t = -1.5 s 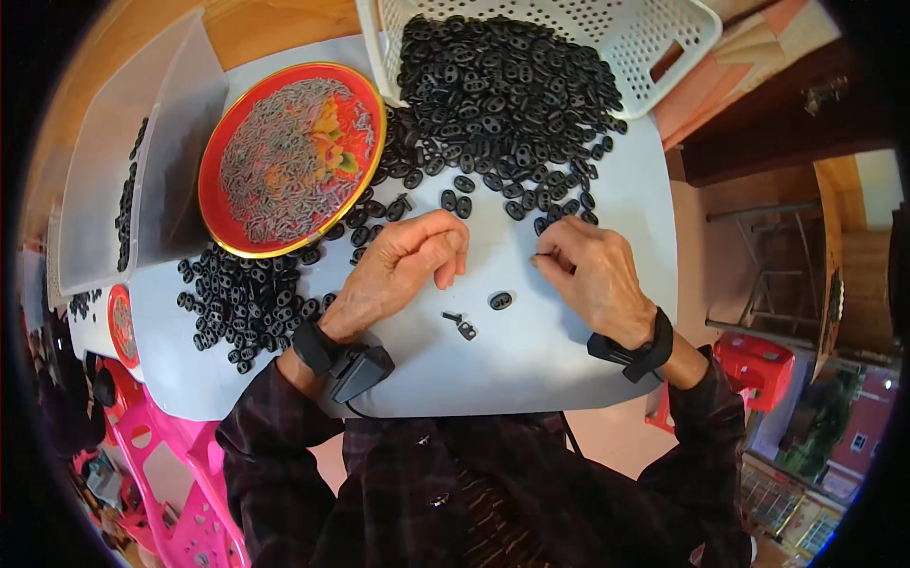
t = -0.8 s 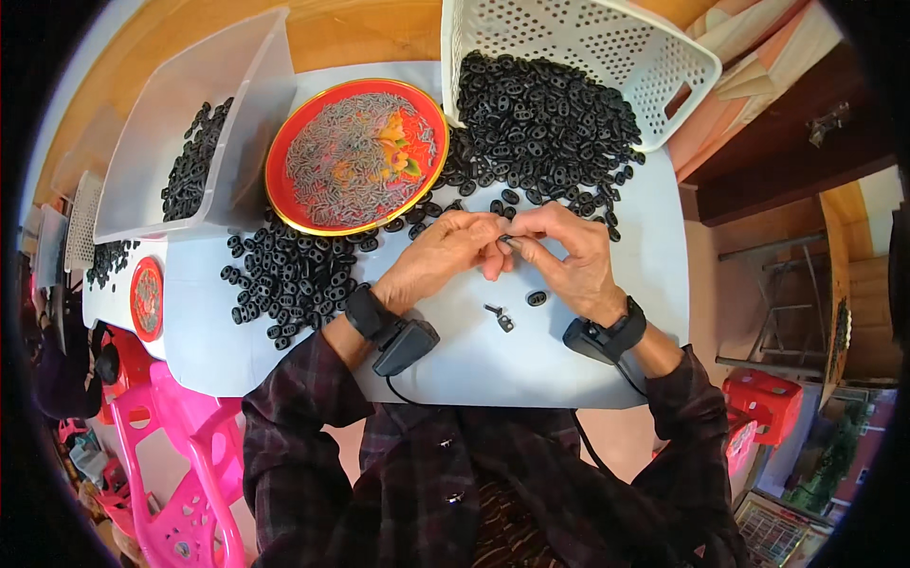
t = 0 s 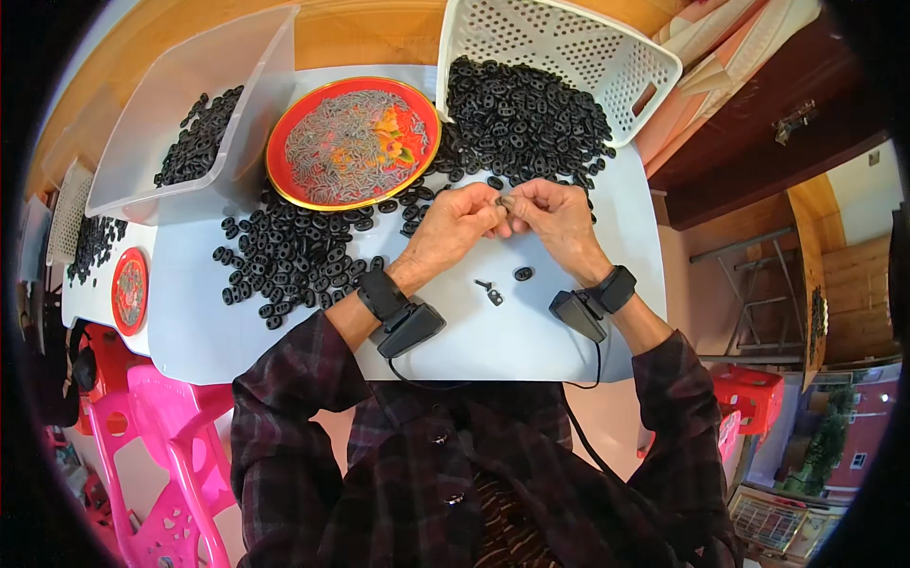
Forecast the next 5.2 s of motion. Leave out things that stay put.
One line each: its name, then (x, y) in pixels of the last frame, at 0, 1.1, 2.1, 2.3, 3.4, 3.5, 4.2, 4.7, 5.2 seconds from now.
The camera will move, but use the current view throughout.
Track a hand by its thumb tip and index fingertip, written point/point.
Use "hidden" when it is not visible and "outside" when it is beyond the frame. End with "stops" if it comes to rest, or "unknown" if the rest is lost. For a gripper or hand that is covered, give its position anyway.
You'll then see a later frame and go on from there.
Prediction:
small black plastic cord-lock plunger: (500, 203) (442, 159) (469, 195) (470, 199) (489, 215) (487, 215) hidden hidden hidden
left hand: (499, 205)/(508, 215) (432, 156)/(445, 157) (462, 189)/(468, 196) (464, 192)/(468, 200) (481, 218)/(486, 222) (480, 218)/(482, 225) (490, 227)/(492, 229) stops
right hand: (509, 200)/(505, 203) (513, 185)/(496, 171) (524, 224)/(520, 219) (535, 246)/(532, 242) (475, 151)/(471, 146) (456, 140)/(450, 133) (404, 130)/(402, 125) (409, 127)/(398, 124) (407, 137)/(401, 135)

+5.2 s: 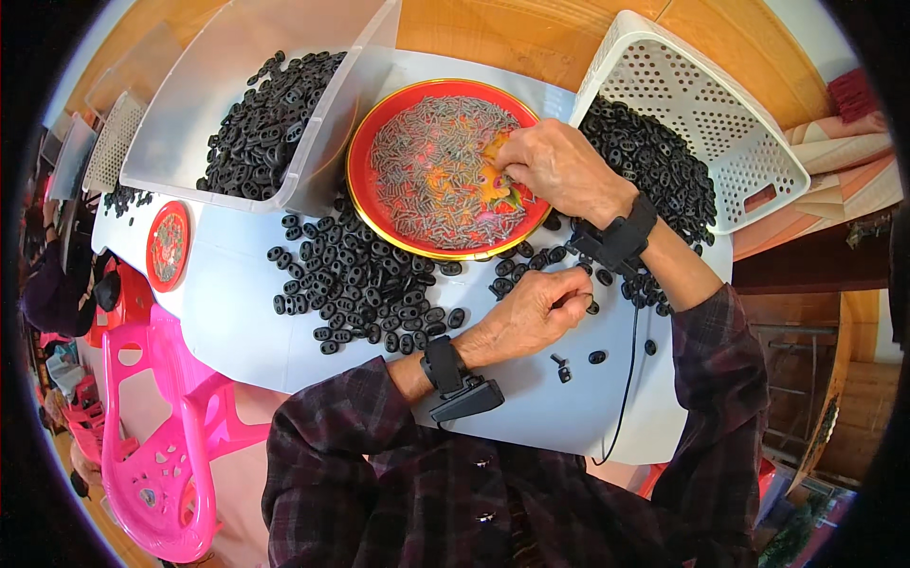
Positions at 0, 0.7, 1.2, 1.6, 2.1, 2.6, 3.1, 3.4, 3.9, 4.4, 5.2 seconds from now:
small black plastic cord-lock plunger: hidden hidden hidden (576, 288) (575, 287) (577, 287) (577, 287) (577, 279) (579, 287) (588, 277) (627, 292)
small metal spring: hidden hidden (554, 197) (593, 270) (580, 287) (582, 288) (578, 287) (581, 276) (581, 289) (591, 278) (619, 289)
left hand: (580, 302)/(581, 303) (576, 301)/(580, 302) (576, 296)/(574, 298) (573, 286)/(571, 293) (568, 283)/(570, 289) (570, 287)/(570, 293) (572, 286)/(573, 292) (570, 279)/(574, 281) (570, 288)/(576, 290) (580, 282)/(585, 279) (584, 302)/(591, 286)
right hand: (515, 169)/(508, 164) (514, 176)/(514, 172) (565, 206)/(560, 196) (602, 274)/(594, 264) (587, 291)/(583, 281) (587, 293)/(588, 279) (585, 293)/(587, 285) (596, 285)/(591, 272) (590, 291)/(586, 282) (600, 282)/(599, 271) (627, 296)/(618, 288)

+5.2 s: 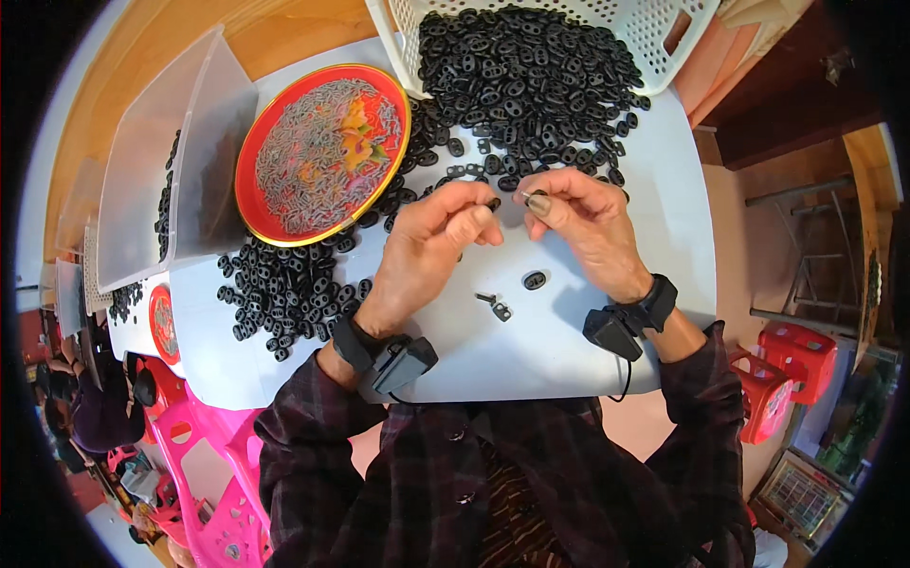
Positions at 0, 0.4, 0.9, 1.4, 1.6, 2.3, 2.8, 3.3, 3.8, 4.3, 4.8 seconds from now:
small black plastic cord-lock plunger: (536, 196) (526, 206) (524, 209) (527, 212) (509, 227) (503, 233) (505, 236) (501, 243) (506, 230) (501, 233) (505, 242)
black oval cord-lock housing: (492, 206) (504, 223) (507, 232) (498, 218) (494, 211) (492, 209) (494, 215) (500, 227) (501, 215) (500, 219) (506, 231)
small metal spring: (523, 196) (512, 209) (512, 213) (518, 210) (509, 218) (501, 224) hidden hidden hidden hidden hidden
left hand: (487, 226)/(493, 206) (489, 218)/(512, 224) (503, 232)/(517, 243) (481, 216)/(498, 208) (474, 211)/(490, 203) (480, 212)/(490, 216) (483, 218)/(487, 227) (488, 225)/(488, 240) (489, 217)/(496, 240) (486, 223)/(491, 245) (488, 226)/(497, 247)
right hand: (536, 201)/(524, 196) (527, 211)/(513, 211) (527, 215)/(515, 217) (529, 219)/(525, 217) (518, 225)/(517, 221) (518, 227)/(511, 222) (517, 232)/(508, 225) (515, 239)/(504, 213) (516, 233)/(508, 201) (511, 236)/(503, 199) (506, 254)/(499, 211)

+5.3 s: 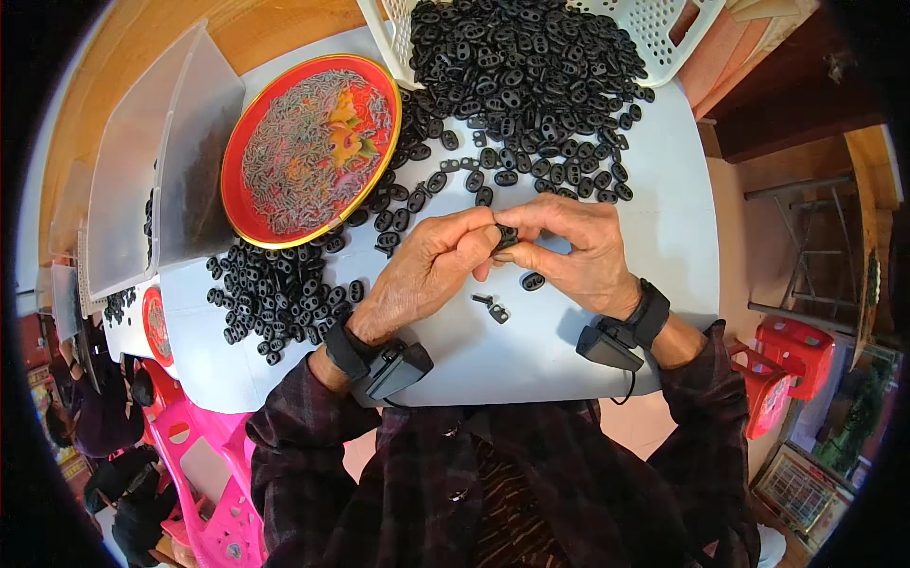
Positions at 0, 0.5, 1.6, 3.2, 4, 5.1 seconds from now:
small black plastic cord-lock plunger: hidden hidden hidden hidden (463, 146) (463, 183)
left hand: (489, 230)/(499, 250) (494, 224)/(500, 253) (500, 228)/(505, 251) (397, 161)/(416, 199) (420, 172)/(439, 190) (455, 186)/(466, 187)
right hand: (506, 253)/(500, 218) (509, 244)/(506, 218) (202, 150)/(202, 141) (482, 161)/(487, 156) (482, 154)/(482, 144) (476, 183)/(476, 184)

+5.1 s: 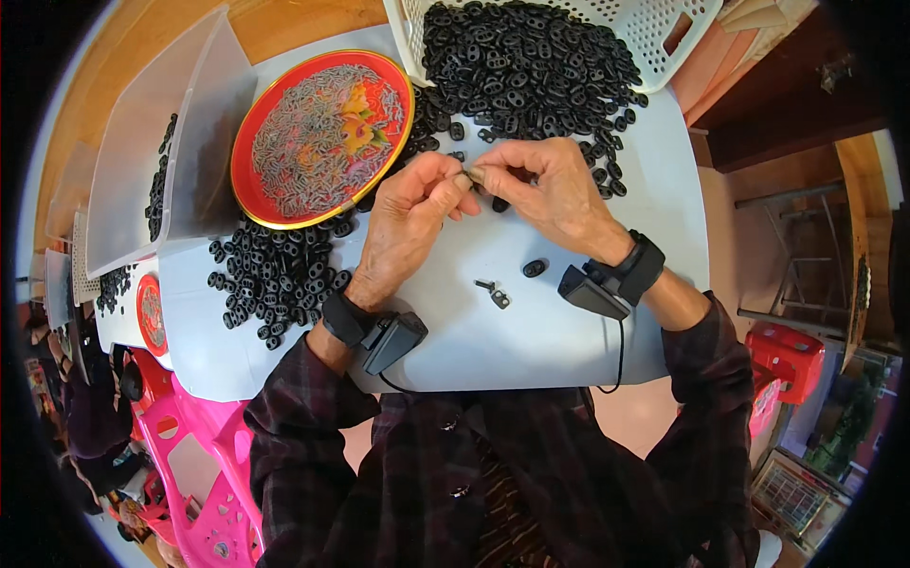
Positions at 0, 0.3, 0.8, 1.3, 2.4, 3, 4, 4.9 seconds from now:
small black plastic cord-lock plunger: (471, 177) (468, 176) (456, 208) (459, 212) hidden hidden hidden hidden
left hand: (463, 179)/(473, 181) (460, 185)/(468, 183) (455, 218)/(457, 219) (451, 220)/(451, 222) (458, 199)/(461, 203) (474, 202)/(470, 212) (471, 202)/(467, 213) (465, 198)/(465, 209)
right hand: (483, 177)/(482, 178) (516, 174)/(511, 172) (409, 114)/(403, 105) (402, 123)/(407, 116) (496, 170)/(492, 167) (503, 170)/(497, 168) (500, 172)/(494, 174) (507, 173)/(501, 168)

